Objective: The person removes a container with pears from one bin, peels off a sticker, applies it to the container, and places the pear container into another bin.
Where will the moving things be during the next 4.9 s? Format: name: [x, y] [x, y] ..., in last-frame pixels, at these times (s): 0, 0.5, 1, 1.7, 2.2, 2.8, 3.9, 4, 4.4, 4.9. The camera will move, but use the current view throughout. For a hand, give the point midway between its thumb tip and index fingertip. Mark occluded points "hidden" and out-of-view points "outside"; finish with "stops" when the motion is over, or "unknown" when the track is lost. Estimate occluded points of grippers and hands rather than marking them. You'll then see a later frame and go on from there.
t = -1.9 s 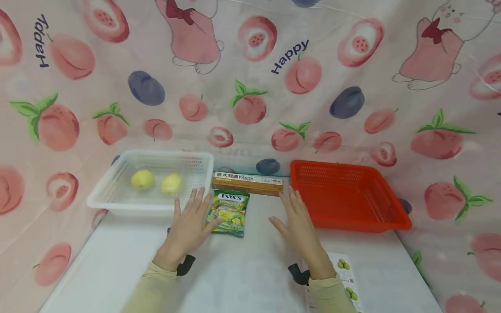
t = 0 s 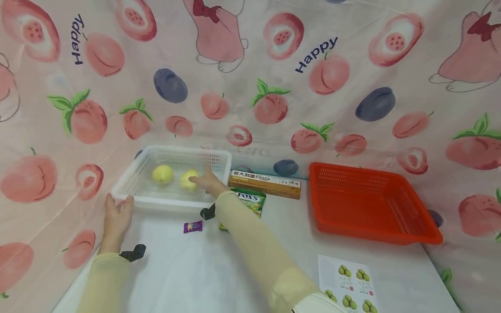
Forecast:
clear plastic container of pears: [175, 176] [175, 176] [175, 175] [179, 174] [180, 169] [191, 165] [265, 220] [268, 227] [271, 252] [270, 254]
right hand: [200, 170] [198, 174] [198, 174] [202, 173] [206, 169] [223, 165] [306, 220] [310, 229] [313, 251] [309, 257]

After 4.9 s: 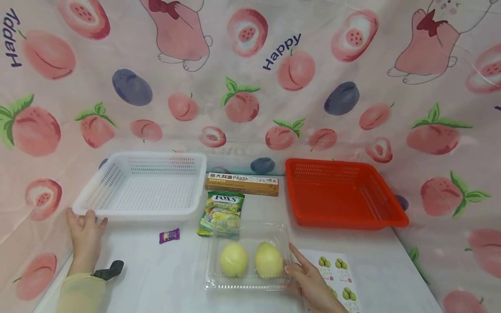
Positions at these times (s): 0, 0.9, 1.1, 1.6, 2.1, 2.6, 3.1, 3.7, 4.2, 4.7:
white pear label sticker: [326, 267] [326, 267] [326, 267] [326, 267] [326, 267] [326, 266] [326, 267] [326, 256] [297, 232] [257, 236]
left hand: [82, 207] [96, 206] [128, 207] [192, 237] [206, 245] [212, 246] [213, 249] [211, 246] [219, 230] [242, 235]
right hand: [288, 253] [289, 252] [299, 247] [329, 246] [329, 257] [329, 261] [332, 256] [332, 246] [305, 223] [265, 227]

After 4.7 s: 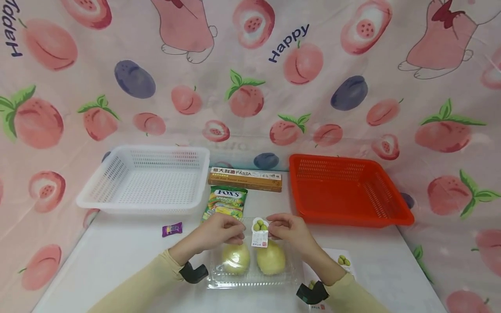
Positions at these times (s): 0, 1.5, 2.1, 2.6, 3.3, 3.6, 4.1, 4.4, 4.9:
white pear label sticker: [260, 232] [254, 241] [254, 242] [254, 241] [254, 241] [254, 241] [254, 241] [255, 241] [254, 236]
left hand: [246, 231] [247, 239] [248, 242] [233, 231] [214, 240] [217, 241] [218, 245] [220, 248] [218, 244]
right hand: [269, 223] [262, 231] [261, 234] [270, 231] [393, 206] [408, 207] [407, 212] stops

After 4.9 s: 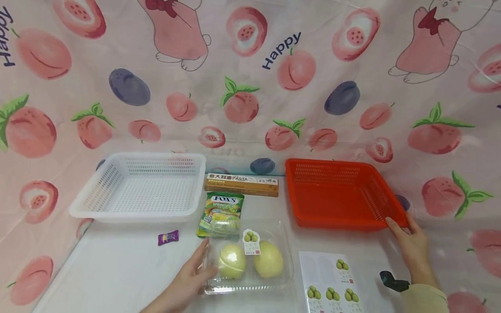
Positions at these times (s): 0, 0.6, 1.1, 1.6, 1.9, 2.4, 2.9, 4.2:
clear plastic container of pears: [249, 256] [262, 223] [295, 186] [323, 169] [334, 170] [343, 184] [344, 192] [341, 193]
white pear label sticker: [251, 242] [266, 209] [295, 170] [322, 155] [334, 157] [344, 175] [345, 182] [341, 186]
left hand: [215, 250] [227, 217] [257, 178] [287, 163] [303, 164] [316, 180] [320, 185] [318, 178]

